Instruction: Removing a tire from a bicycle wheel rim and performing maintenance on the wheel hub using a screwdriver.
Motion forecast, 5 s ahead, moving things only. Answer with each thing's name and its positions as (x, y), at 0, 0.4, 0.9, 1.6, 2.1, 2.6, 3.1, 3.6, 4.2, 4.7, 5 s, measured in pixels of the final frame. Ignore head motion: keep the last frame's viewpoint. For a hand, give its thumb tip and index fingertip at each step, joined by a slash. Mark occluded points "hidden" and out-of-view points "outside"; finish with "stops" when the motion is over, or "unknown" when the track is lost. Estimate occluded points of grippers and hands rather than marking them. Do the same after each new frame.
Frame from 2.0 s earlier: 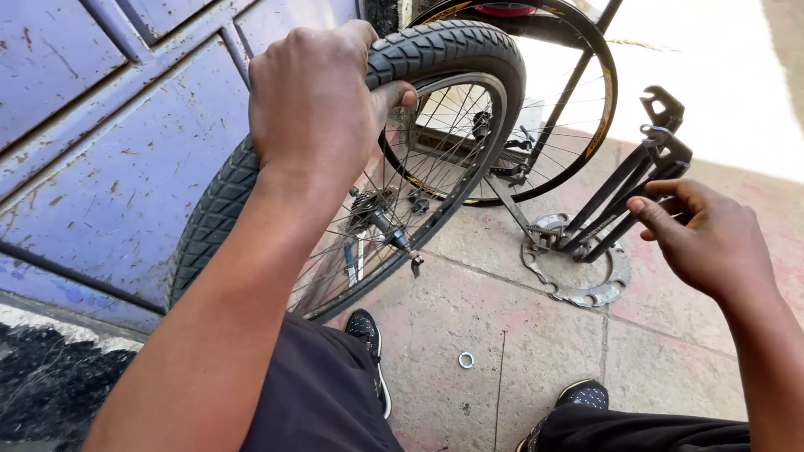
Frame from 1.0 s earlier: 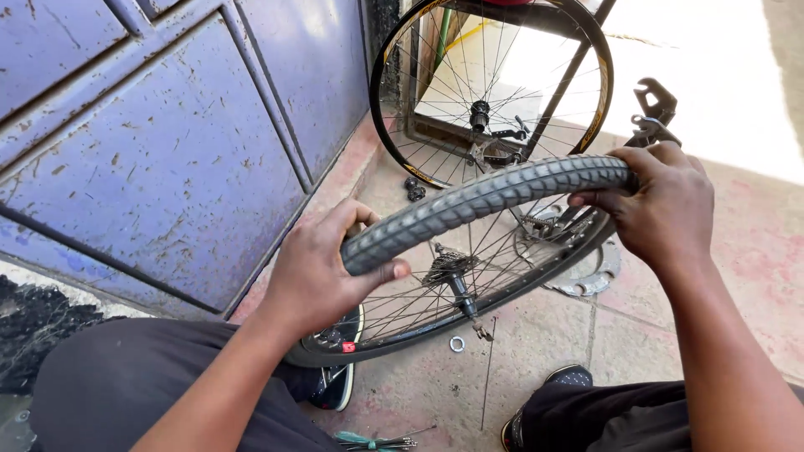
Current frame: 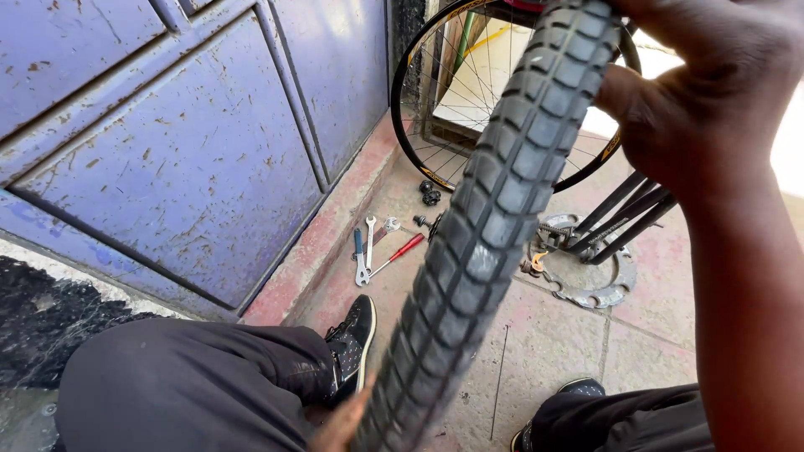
black treaded bicycle tire: (487, 226) (465, 244) (480, 226) (480, 242) (436, 236) (421, 240) (417, 241) (426, 240) (434, 237) (428, 237) (445, 241)
spoked wheel rim with cassette: (446, 235) (430, 255) (447, 253) (444, 254) (462, 265) (451, 272) (449, 278) (455, 272) (461, 272) (454, 275) (412, 268)
quick-release skewer with gold lever: (534, 262) (485, 270) hidden hidden (487, 269) (486, 273) (480, 277) (482, 271) (487, 268) (482, 275) (482, 274)
left hand: (423, 432)/(397, 355) (466, 371)/(432, 348) (511, 351)/(465, 313) (443, 268)/(418, 238) (436, 270)/(420, 248) (411, 262)/(393, 259) (407, 262)/(391, 258) (405, 257)/(397, 260) (401, 254)/(403, 260) (397, 257)/(399, 266) (430, 287)/(400, 266)
right hand: (536, 64)/outside (496, 167)/(475, 120) (526, 232)/(512, 173) (524, 311)/(499, 260) (495, 267)/(486, 297) (491, 289)/(499, 286) (505, 269)/(501, 278) (521, 240)/(507, 250) (525, 242)/(509, 249) (507, 250)/(504, 260) (478, 276)/(475, 267)

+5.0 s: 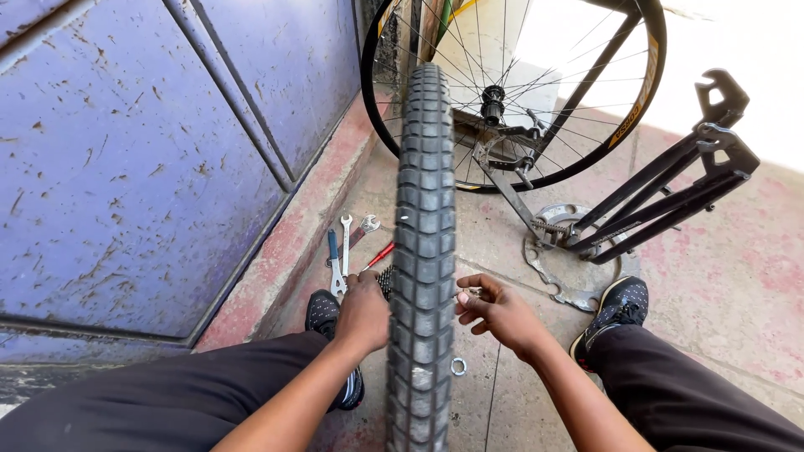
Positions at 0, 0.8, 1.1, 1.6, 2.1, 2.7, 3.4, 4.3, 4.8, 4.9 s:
black treaded bicycle tire: (425, 251) (621, 234) (509, 251) (459, 251) (361, 164) (163, 319) (138, 273) (138, 273) (171, 276) (196, 286)
spoked wheel rim with cassette: (387, 284) (457, 289) (432, 290) (410, 281) (422, 348) (333, 288) (324, 297) (324, 297) (348, 280) (359, 284)
quick-release skewer with gold lever: (467, 294) (506, 294) (503, 291) (499, 287) (505, 275) (557, 281) (530, 293) (529, 288) (522, 289) (525, 282)
left hand: (409, 305)/(376, 277) (409, 288)/(414, 282) (385, 283)/(391, 287) (353, 184)/(371, 189) (439, 239)/(436, 245) (190, 148)/(199, 150) (428, 286)/(446, 270) (410, 258)/(423, 244) (151, 206)/(174, 214) (171, 204)/(195, 205)
right hand: (462, 298)/(460, 285) (502, 294)/(496, 291) (492, 290)/(488, 287) (507, 288)/(500, 290) (560, 284)/(544, 286) (630, 297)/(614, 297) (616, 307)/(593, 304) (615, 304)/(594, 303) (600, 299)/(579, 301) (605, 296)/(584, 297)

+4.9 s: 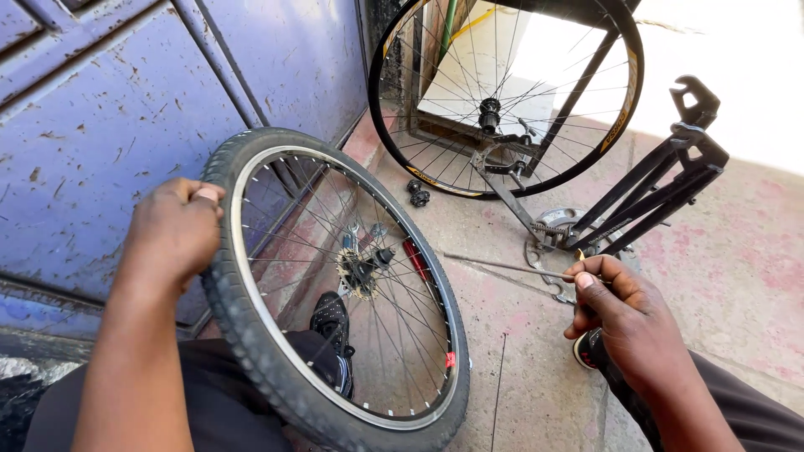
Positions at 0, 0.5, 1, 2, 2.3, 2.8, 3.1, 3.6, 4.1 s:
black treaded bicycle tire: (224, 264) (496, 223) (663, 111) stops
spoked wheel rim with cassette: (362, 269) (450, 253) (503, 210) stops
quick-release skewer with gold lever: (513, 266) (622, 192) (629, 231) (713, 161) (521, 266) (527, 264) (523, 272) (522, 263) (518, 264)
small black skewer nut: hidden hidden hidden hidden hidden hidden (434, 267) (439, 255) (443, 243)
left hand: (202, 200)/(222, 203) (402, 140)/(420, 127) (464, 172)/(481, 171) (418, 248)/(436, 252) (437, 241)/(459, 247) (438, 245)/(459, 248) (460, 266)/(475, 260) (416, 223)/(425, 229) (445, 255)/(454, 231)
right hand: (583, 275)/(566, 277) (679, 241)/(655, 235) (703, 247)/(693, 240) (754, 180)/(743, 171) (600, 283)/(586, 281) (609, 281)/(595, 279) (587, 287)/(575, 284) (588, 280)/(568, 276) (590, 281)/(574, 277)

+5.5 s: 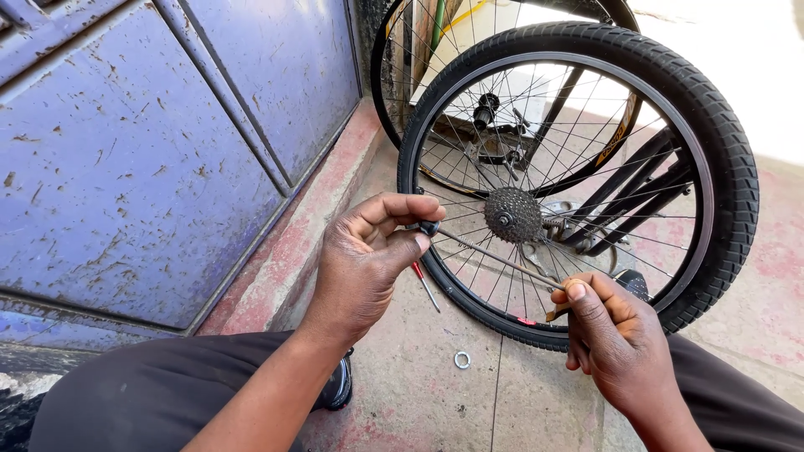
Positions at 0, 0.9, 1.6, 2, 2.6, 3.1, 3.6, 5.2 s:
quick-release skewer with gold lever: (500, 260) (484, 266) (476, 279) (462, 280) (468, 281) (466, 284) (466, 314) (540, 440)
small black skewer nut: (428, 227) (430, 232) (421, 240) (417, 242) hidden hidden (423, 309) hidden
left hand: (424, 249)/(429, 208) (413, 256)/(433, 220) (423, 252)/(434, 232) (410, 268)/(434, 231) (431, 240)/(430, 235) (427, 243)/(435, 237) (413, 253)/(434, 234) (437, 266)/(448, 268)
right hand: (577, 284)/(551, 301) (577, 285)/(553, 304) (564, 288)/(544, 305) (562, 286)/(542, 304) (562, 286)/(541, 308) (560, 285)/(538, 304) (517, 313)/(514, 318) (703, 211)/(755, 176)

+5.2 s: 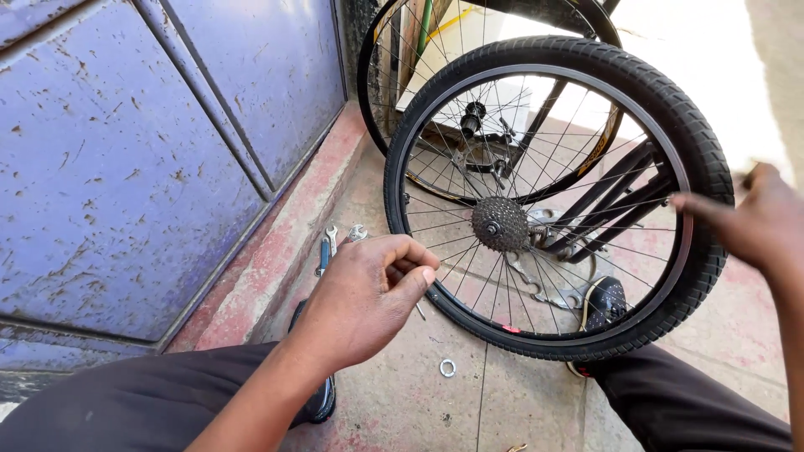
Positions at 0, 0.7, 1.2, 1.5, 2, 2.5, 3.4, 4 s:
black treaded bicycle tire: (685, 116) (546, 163) (547, 223) (545, 225) (541, 205) (548, 213) (562, 223) (543, 264)
spoked wheel rim with cassette: (501, 223) (465, 260) (488, 270) (489, 275) (486, 276) (488, 287) (506, 297) (497, 292)
left hand: (425, 276)/(434, 278) (454, 213)/(400, 125) (471, 255)/(453, 220) (472, 254)/(448, 227) (490, 245)/(454, 207) (494, 231)/(458, 201) (560, 246)/(520, 193) (517, 241)/(497, 230)
right hand: (674, 219)/(722, 186) (612, 265)/(622, 221) (626, 277)/(626, 232) (623, 283)/(623, 237) (576, 253)/(622, 231) (586, 279)/(626, 265) (617, 220)/(618, 218) (575, 230)/(586, 249)

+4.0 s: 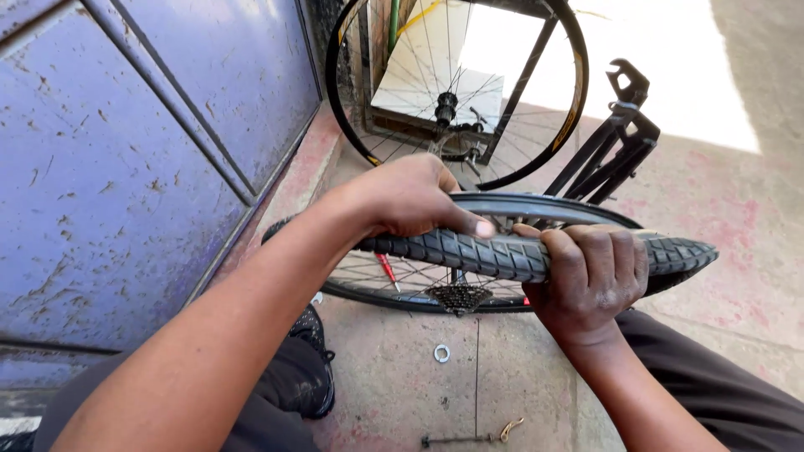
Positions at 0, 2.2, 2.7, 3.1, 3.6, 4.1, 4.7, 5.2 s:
black treaded bicycle tire: (502, 255) hidden hidden hidden (525, 150) (507, 167) (482, 208) (481, 210)
spoked wheel rim with cassette: (459, 286) (349, 160) (378, 253) (378, 270) (359, 278) (367, 275) stops
left hand: (479, 234)/(462, 224) (194, 124)/(173, 129) (327, 199)/(315, 217) (335, 202)/(330, 216) (348, 195)/(317, 182) (343, 207)/(308, 176) (340, 202)/(306, 184) (352, 205)/(288, 186)

